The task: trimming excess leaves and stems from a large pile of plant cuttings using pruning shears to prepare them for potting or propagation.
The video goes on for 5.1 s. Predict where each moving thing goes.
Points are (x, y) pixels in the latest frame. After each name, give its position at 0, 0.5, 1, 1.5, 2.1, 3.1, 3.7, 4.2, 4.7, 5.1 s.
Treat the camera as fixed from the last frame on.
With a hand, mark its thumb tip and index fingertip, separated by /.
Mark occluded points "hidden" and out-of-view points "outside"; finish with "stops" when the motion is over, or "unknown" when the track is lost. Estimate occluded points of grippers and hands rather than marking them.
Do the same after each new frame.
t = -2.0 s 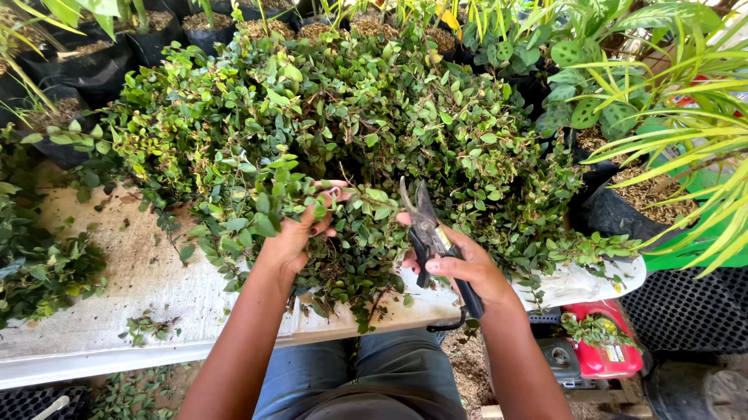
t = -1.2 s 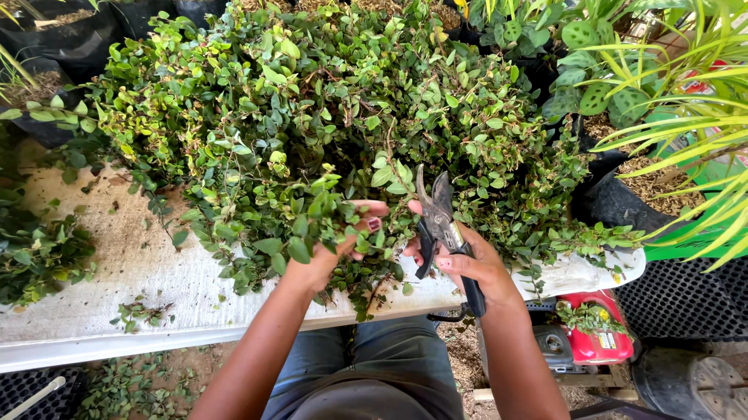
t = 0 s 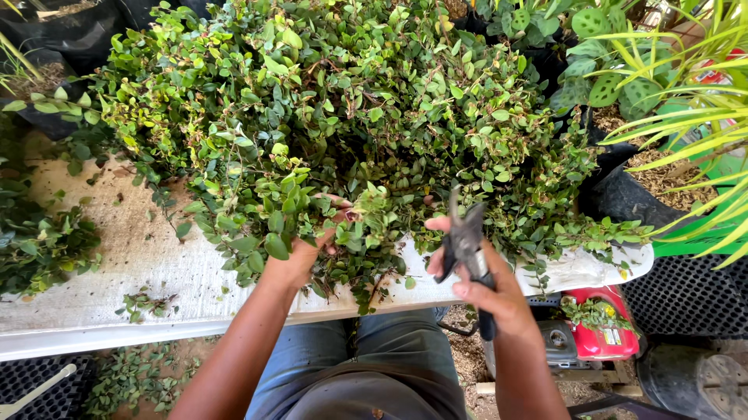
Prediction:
black-handled pruning shears: (466, 246) (412, 269) (403, 261) (413, 239) (346, 244) outside (0, 203) (62, 208) (243, 171) (473, 193)
thick bunch of leafy cuttings: (292, 215) (297, 204) (303, 199) (289, 196) (295, 257) outside outside hidden hidden hidden
left hand: (335, 213)/(330, 217) (337, 212)/(337, 211) (333, 214)/(305, 220) (328, 182)/(347, 186) (307, 265)/(303, 240) outside outside outside outside outside
right hand: (452, 288)/(438, 219) (400, 300)/(400, 242) (401, 283)/(393, 230) (423, 266)/(413, 221) (318, 307)/(319, 219) outside outside (44, 242)/(43, 208) (234, 203)/(207, 151) (477, 224)/(444, 168)

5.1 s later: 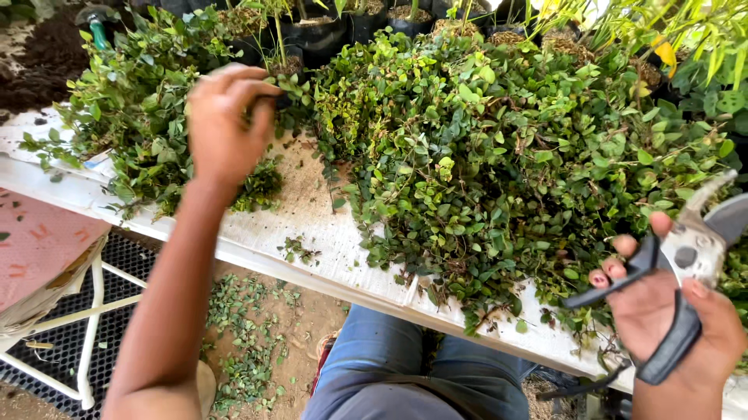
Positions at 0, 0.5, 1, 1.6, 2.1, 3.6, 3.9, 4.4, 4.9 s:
black-handled pruning shears: (687, 259) (669, 335) (667, 342) (672, 342) (663, 342) (572, 287) (579, 272) (581, 292) (555, 301)
small bunch of leafy sprigs: hidden hidden hidden hidden hidden (577, 224) (563, 197) (529, 210) (526, 216)
left hand: (263, 98)/(275, 89) (535, 263)/(555, 252) (528, 188)/(545, 178) (511, 197)/(533, 200) (515, 204)/(518, 179) (557, 219)/(560, 211) (543, 203)/(544, 200) (546, 211)/(558, 213) (551, 213)/(568, 213)
right hand: (684, 289)/(653, 226) (664, 356)/(632, 294) (659, 362)/(633, 306) (658, 362)/(639, 307) (646, 363)/(630, 309) (566, 322)/(542, 272) (572, 297)/(545, 271) (559, 310)/(562, 261) (550, 324)/(553, 281)

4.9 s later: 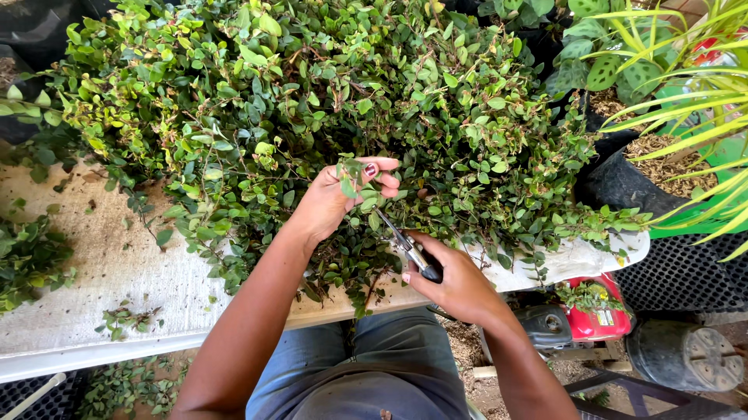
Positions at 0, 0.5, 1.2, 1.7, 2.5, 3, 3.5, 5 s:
black-handled pruning shears: (410, 251) (405, 251) (519, 252) (514, 256) (502, 255) (499, 256) (505, 256) (531, 253)
small bunch of leafy sprigs: (354, 178) (351, 174) (344, 158) (399, 160) (413, 159) (382, 116) (369, 133) (456, 185)
left hand: (375, 168)/(392, 161) (366, 164)/(386, 158) (380, 163)/(396, 170) (384, 191)/(371, 184) (416, 203)/(413, 184) (369, 139)/(350, 136) (370, 174)/(346, 166) (444, 203)/(445, 193)
right hand: (410, 275)/(404, 231) (412, 275)/(405, 236) (497, 269)/(506, 223) (494, 273)/(500, 226) (484, 277)/(491, 230) (485, 277)/(488, 229) (485, 274)/(490, 229) (508, 272)/(518, 223)

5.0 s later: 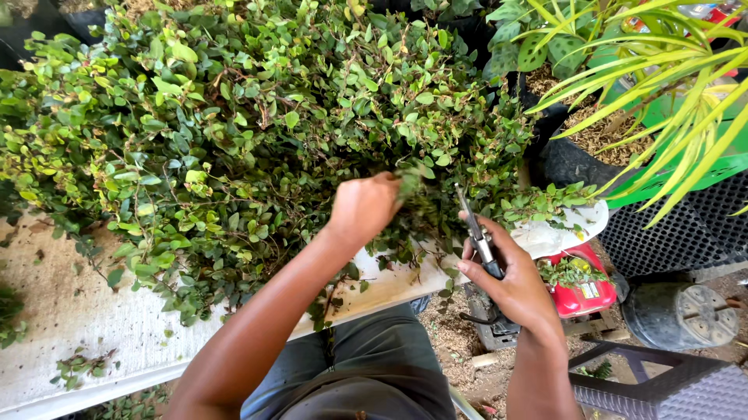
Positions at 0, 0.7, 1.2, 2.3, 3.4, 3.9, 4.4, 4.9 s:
black-handled pruning shears: (480, 241) (420, 247) (394, 181) (337, 208) (377, 195) (396, 173) (370, 208) (366, 194)
small bunch of leafy sprigs: (409, 182) (276, 192) (261, 176) (276, 187) (277, 183) (280, 173) (279, 192) (283, 190)
left hand: (400, 201)/(400, 192) (277, 190)/(295, 182) (253, 178)/(264, 166) (305, 200)/(298, 180) (297, 198)/(284, 156) (274, 185)/(272, 177) (277, 193)/(288, 170) (286, 196)/(286, 185)
right hand: (460, 264)/(465, 214) (419, 275)/(414, 233) (379, 209)/(390, 162) (328, 243)/(321, 189) (376, 238)/(350, 183) (397, 208)/(369, 158) (373, 253)/(340, 201) (352, 219)/(347, 174)

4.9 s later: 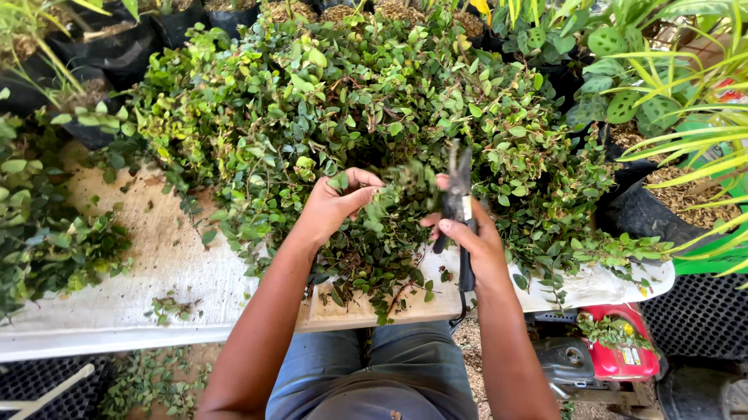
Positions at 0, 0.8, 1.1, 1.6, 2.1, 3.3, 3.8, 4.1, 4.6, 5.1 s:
black-handled pruning shears: (458, 205) (450, 221) (443, 232) (458, 237) (436, 248) (466, 255) (423, 253) (445, 245) (451, 244) (455, 242)
small bunch of leafy sprigs: (374, 189) (356, 176) (379, 183) (371, 178) (371, 173) (376, 177) (383, 181) stops
left hand: (376, 194)/(378, 185) (366, 171)/(375, 177) (401, 212)/(412, 193) (393, 205)/(392, 198) (391, 200)/(389, 191) (390, 199)/(389, 187) (404, 210)/(403, 196) (402, 214)/(407, 195) stops
right hand: (444, 225)/(440, 185) (447, 259)/(425, 209) (450, 267)/(410, 232) (453, 271)/(432, 217) (436, 285)/(414, 236) (465, 274)/(459, 225) (415, 289)/(405, 235) (438, 280)/(420, 232) (447, 284)/(424, 239) (453, 281)/(426, 242)

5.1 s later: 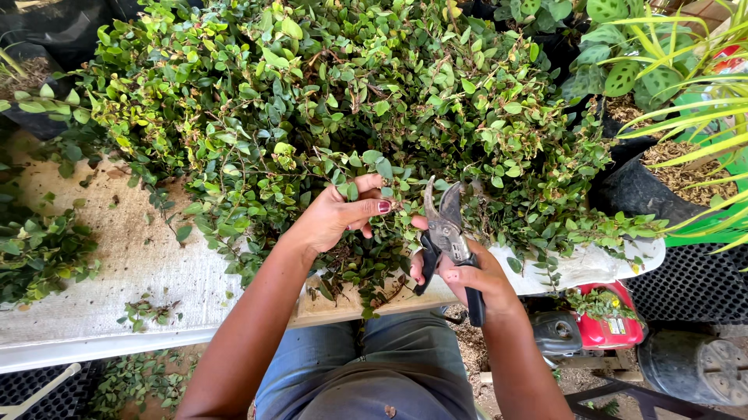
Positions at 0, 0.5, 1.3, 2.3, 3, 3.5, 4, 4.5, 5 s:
black-handled pruning shears: (445, 237) (443, 235) (436, 238) (442, 226) (436, 217) (457, 225) (430, 221) (435, 219) (475, 203)
small bunch of leafy sprigs: (362, 174) (362, 174) (359, 173) (361, 171) (359, 175) (334, 163) (335, 172) (340, 168) (332, 167)
left hand: (384, 209)/(388, 188) (389, 203)/(392, 174) (393, 202)/(386, 185) (391, 193)/(383, 188) (405, 197)/(402, 176) (359, 165)/(358, 167) (382, 172)/(375, 176) (379, 180)/(376, 185) (349, 164)/(361, 167)
right hand: (445, 279)/(415, 236) (457, 264)/(411, 233) (428, 277)/(415, 226) (430, 262)/(412, 214) (427, 252)/(415, 211) (438, 250)/(443, 191) (429, 244)/(429, 191) (449, 240)/(438, 198) (468, 227)/(474, 181)

